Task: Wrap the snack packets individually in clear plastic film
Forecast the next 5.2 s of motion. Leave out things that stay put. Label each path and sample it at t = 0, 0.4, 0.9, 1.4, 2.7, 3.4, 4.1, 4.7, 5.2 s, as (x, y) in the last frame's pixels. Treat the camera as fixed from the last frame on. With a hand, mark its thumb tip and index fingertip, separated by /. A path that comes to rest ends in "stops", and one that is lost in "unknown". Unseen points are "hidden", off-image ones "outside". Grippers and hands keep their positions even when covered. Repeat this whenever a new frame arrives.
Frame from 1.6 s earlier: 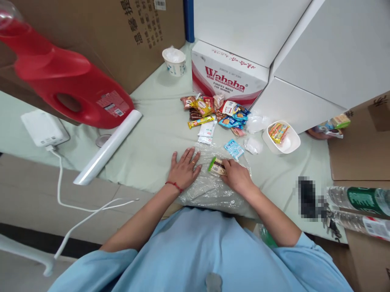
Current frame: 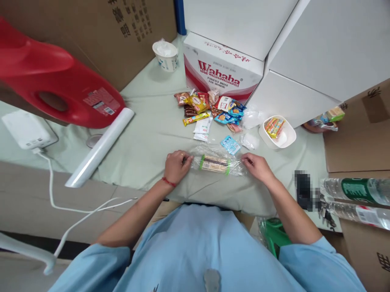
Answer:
green-edged cracker packet: (214, 165) (214, 165) (214, 165) (214, 165) (216, 166) (210, 161) (207, 176) (291, 134) hidden
clear plastic film sheet: (216, 163) (213, 162) (213, 160) (217, 158) (221, 167) (208, 163) (208, 177) (292, 134) hidden
left hand: (192, 157)/(189, 161) (185, 155)/(179, 142) (190, 153)/(189, 144) (205, 150)/(197, 138) (214, 175)/(218, 163) (192, 187)/(201, 182) (209, 175)/(209, 168) (195, 174)/(196, 166) (196, 180)/(202, 174)
right hand: (244, 161)/(241, 162) (224, 145)/(225, 131) (218, 145)/(216, 141) (211, 137)/(213, 143) (237, 168)/(238, 169) (199, 169)/(205, 158) (216, 171)/(211, 166) (297, 131)/(295, 127) unknown

